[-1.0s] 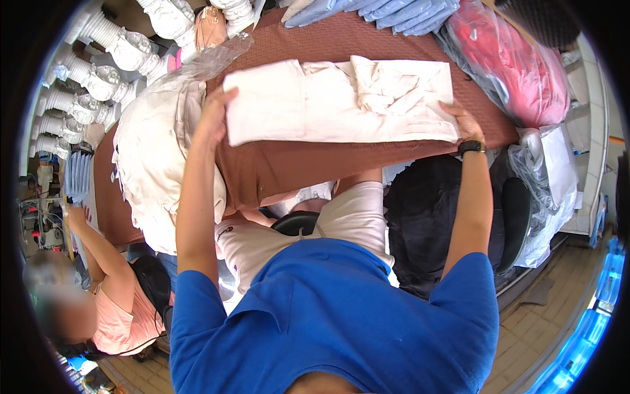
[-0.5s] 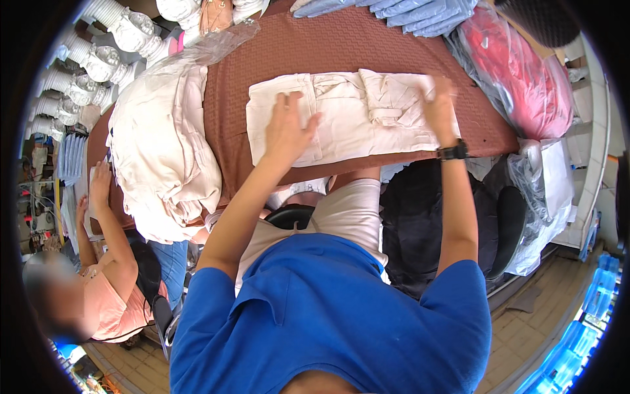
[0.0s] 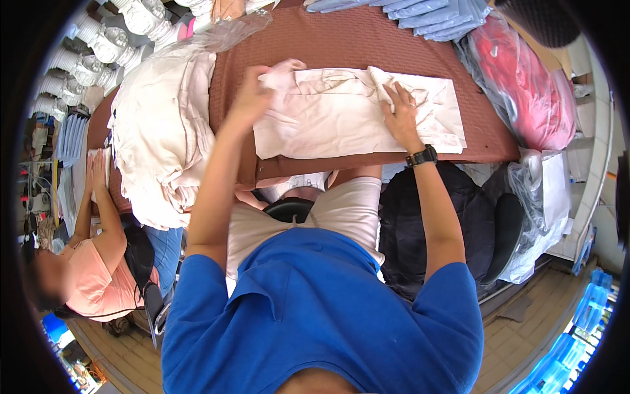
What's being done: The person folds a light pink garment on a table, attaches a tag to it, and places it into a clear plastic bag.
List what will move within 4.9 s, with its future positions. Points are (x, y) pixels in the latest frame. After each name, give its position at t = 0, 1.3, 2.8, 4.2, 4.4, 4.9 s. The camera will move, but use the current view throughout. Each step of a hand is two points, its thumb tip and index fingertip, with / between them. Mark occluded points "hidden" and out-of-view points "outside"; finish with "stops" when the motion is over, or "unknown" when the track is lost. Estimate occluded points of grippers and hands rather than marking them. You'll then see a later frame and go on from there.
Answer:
light pink garment: (354, 113) (310, 118) (326, 111) (348, 110) (341, 111) (333, 111)
left hand: (264, 94)/(263, 73) (215, 125)/(208, 117) (263, 109)/(243, 85) (320, 74)/(311, 69) (325, 72)/(308, 58) (288, 102)/(279, 82)
right hand: (381, 101)/(385, 85) (377, 107)/(372, 97) (335, 113)/(338, 86) (366, 126)/(364, 117) (378, 108)/(379, 95) (391, 111)/(391, 96)

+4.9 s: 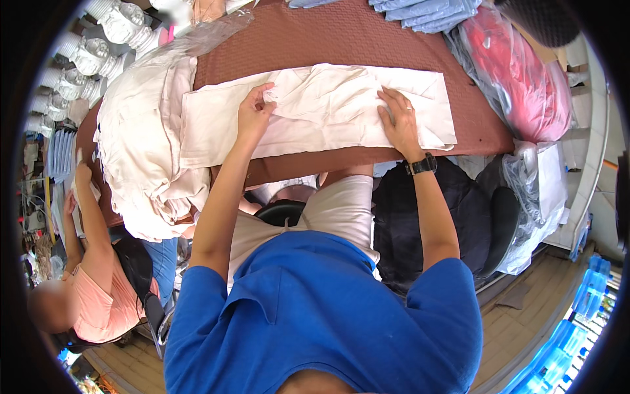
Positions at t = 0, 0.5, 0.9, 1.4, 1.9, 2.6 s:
light pink garment: (323, 110) (312, 110) (317, 108) (318, 114) (335, 108) (369, 106)
left hand: (276, 103)/(266, 82) (199, 120)/(183, 112) (199, 125)/(188, 112) (212, 99)/(213, 82) (251, 121)/(233, 104) (262, 91)/(261, 80)
right hand: (383, 108)/(383, 93) (327, 94)/(327, 66) (256, 115)/(252, 89) (274, 81)/(271, 74) (288, 99)/(294, 75) (325, 71)/(320, 76)

